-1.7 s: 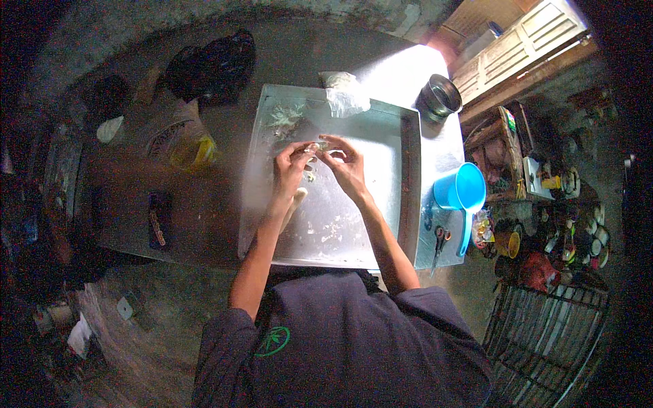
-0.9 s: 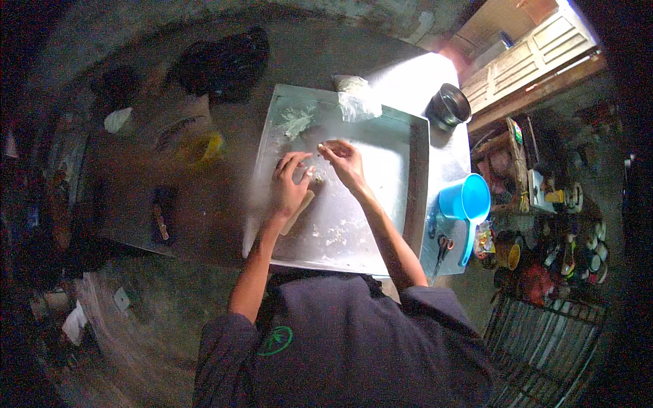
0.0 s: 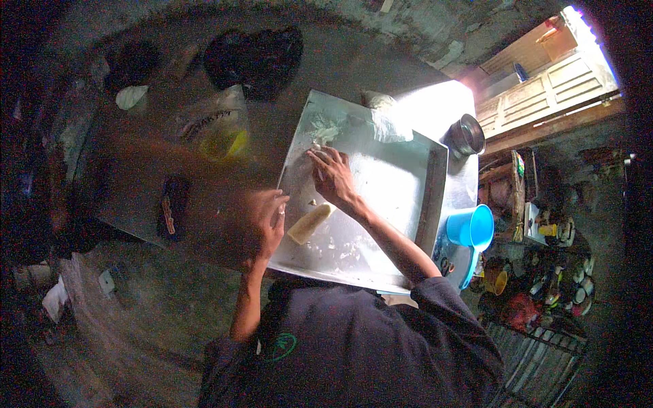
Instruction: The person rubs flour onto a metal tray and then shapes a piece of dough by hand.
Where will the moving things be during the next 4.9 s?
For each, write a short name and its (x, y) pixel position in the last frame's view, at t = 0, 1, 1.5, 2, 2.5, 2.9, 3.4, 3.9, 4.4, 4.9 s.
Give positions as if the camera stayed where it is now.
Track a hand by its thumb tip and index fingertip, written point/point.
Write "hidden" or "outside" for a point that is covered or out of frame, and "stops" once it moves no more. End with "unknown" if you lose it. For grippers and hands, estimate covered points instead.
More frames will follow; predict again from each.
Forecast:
small dough piece: (314, 148) (333, 124) (364, 51) (370, 64) (372, 66) (375, 65) (346, 119) (402, 258) (405, 268) (404, 269)
left hand: (282, 206)/(286, 199) (288, 212)/(291, 204) (293, 210)/(295, 204) (309, 198)/(312, 194) (309, 199)/(313, 193) (309, 199)/(314, 194) (305, 201)/(312, 192) (307, 208)/(316, 200) stops
right hand: (313, 172)/(309, 147) (329, 125)/(332, 117) (356, 57)/(362, 50) (363, 67)/(369, 62) (366, 66)/(368, 65) (367, 67)/(369, 62) (345, 122)/(347, 117) (400, 262)/(399, 259) (407, 272)/(413, 271) (402, 273)/(407, 269)

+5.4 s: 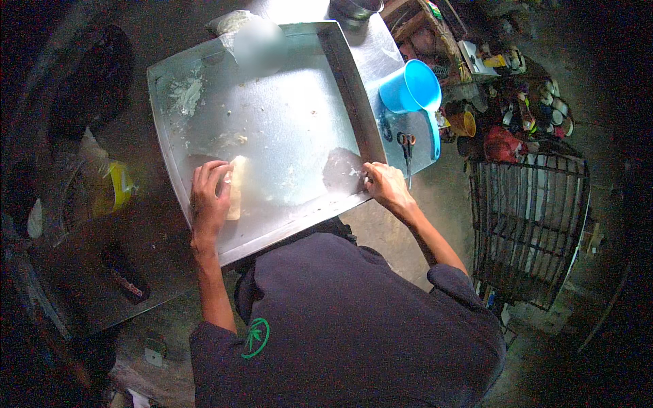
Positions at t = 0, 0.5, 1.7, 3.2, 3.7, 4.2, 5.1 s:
large pale dough log: (236, 189) (236, 189) (266, 192) (253, 182) (256, 180) (243, 170) (252, 180)
left hand: (226, 180)/(229, 167) (226, 179)/(227, 162) (260, 180)/(270, 174) (204, 207)/(174, 194) stops
right hand: (370, 180)/(367, 171) (368, 178)/(368, 165) (240, 165)/(233, 170) (231, 214)/(206, 189) (239, 218)/(209, 200) (208, 185)/(189, 154) (230, 214)/(203, 196)

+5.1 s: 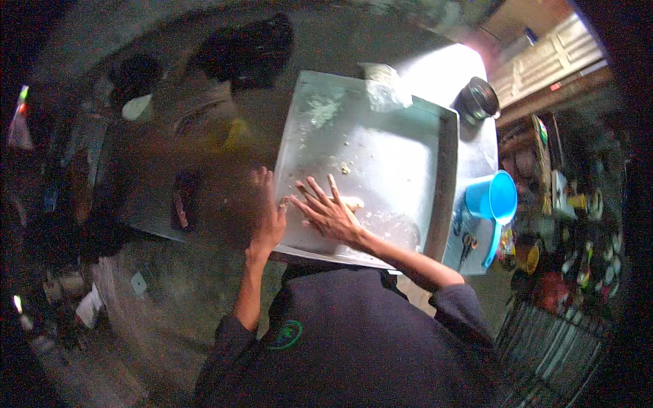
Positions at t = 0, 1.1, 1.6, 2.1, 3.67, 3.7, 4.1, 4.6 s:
large pale dough log: (335, 205) (341, 202) (338, 214) (345, 219) (358, 230) (358, 230) (362, 224) (361, 219)
left hand: (286, 198)/(268, 172) (331, 214)/(343, 195) (335, 199)/(342, 210) (337, 202)/(346, 215) (354, 209)/(363, 219) (353, 211)/(363, 220) (359, 211)/(360, 228) (357, 207)/(357, 228)
right hand: (302, 220)/(291, 192) (347, 212)/(352, 199) (342, 195)/(330, 184) (348, 207)/(333, 197) (369, 226)/(350, 212) (369, 225)/(351, 213) (382, 205)/(359, 214) (384, 190)/(365, 202)

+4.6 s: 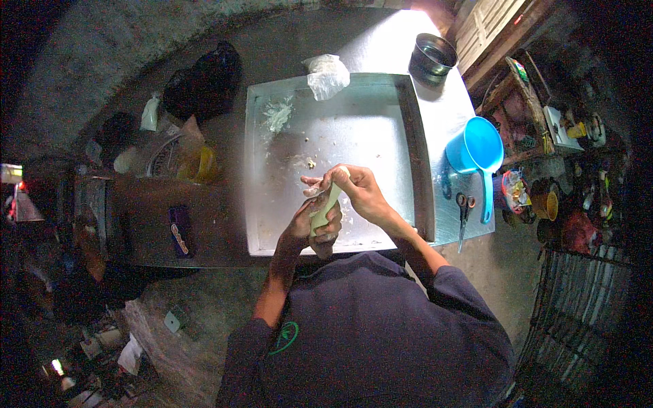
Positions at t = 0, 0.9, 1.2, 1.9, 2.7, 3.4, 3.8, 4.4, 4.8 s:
large pale dough log: (325, 206) (307, 200) (315, 206) (289, 207) (281, 202) (281, 202) (281, 203) (273, 209) (273, 209)
small dough piece: hidden (351, 182) (333, 192) (378, 151) (314, 161) hidden hidden hidden hidden
left hand: (319, 196)/(328, 216) (316, 202)/(308, 191) (319, 210)/(318, 195) (295, 212)/(288, 200) (286, 213)/(277, 195) (290, 211)/(281, 195) (296, 211)/(284, 194) (273, 204)/(276, 188) (269, 194)/(273, 182)
right hand: (335, 171)/(324, 188) (352, 171)/(339, 175) (326, 193)/(324, 189) (366, 152)/(365, 145) (320, 184)/(312, 165) (319, 160)/(312, 154) (315, 149)/(310, 144) (382, 152)/(378, 146) (371, 137)/(367, 114)

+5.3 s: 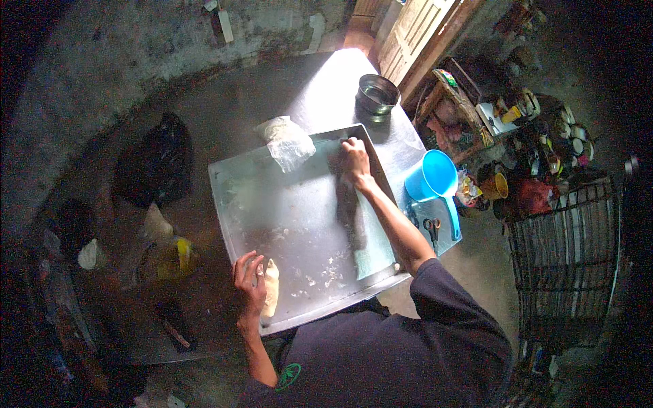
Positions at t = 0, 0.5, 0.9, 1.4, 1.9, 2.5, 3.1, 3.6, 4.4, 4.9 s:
small dough piece: (351, 142) (348, 155) (340, 159) (343, 160) (346, 161) (340, 155) hidden hidden hidden hidden
right hand: (344, 158)/(341, 149) (348, 166)/(343, 153) (340, 168)/(335, 155) (337, 177)/(335, 162) (346, 174)/(339, 163) (346, 162)/(343, 151) (324, 217)/(327, 193) (301, 221)/(309, 189) (296, 238)/(300, 202) (291, 219)/(300, 182)

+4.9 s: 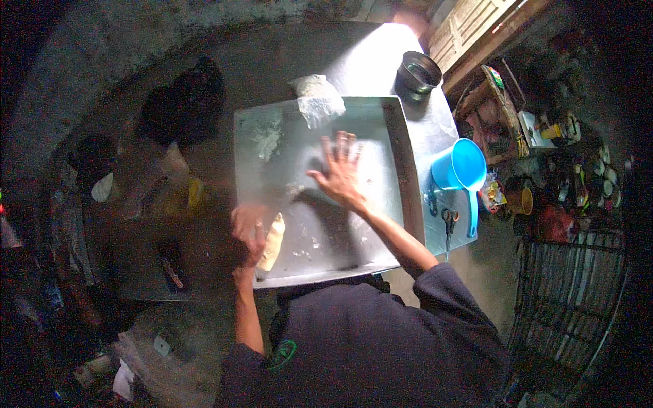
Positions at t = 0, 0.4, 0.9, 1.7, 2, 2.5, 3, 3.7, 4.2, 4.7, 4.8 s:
small dough piece: hidden hidden hidden hidden (317, 166) hidden hidden (318, 167) (336, 174) (354, 180) (357, 181)
left hand: (258, 220)/(260, 209) (250, 213)/(246, 199) (249, 214)/(242, 201) stops
right hand: (309, 177)/(326, 142) (301, 186)/(313, 149) (291, 209)/(290, 175) (298, 223)/(297, 187) (292, 197)/(301, 162) (292, 219)/(290, 184) (307, 219)/(313, 179) (293, 204)/(294, 170) (296, 226)/(293, 192) (300, 228)/(297, 196) (310, 197)/(317, 167)

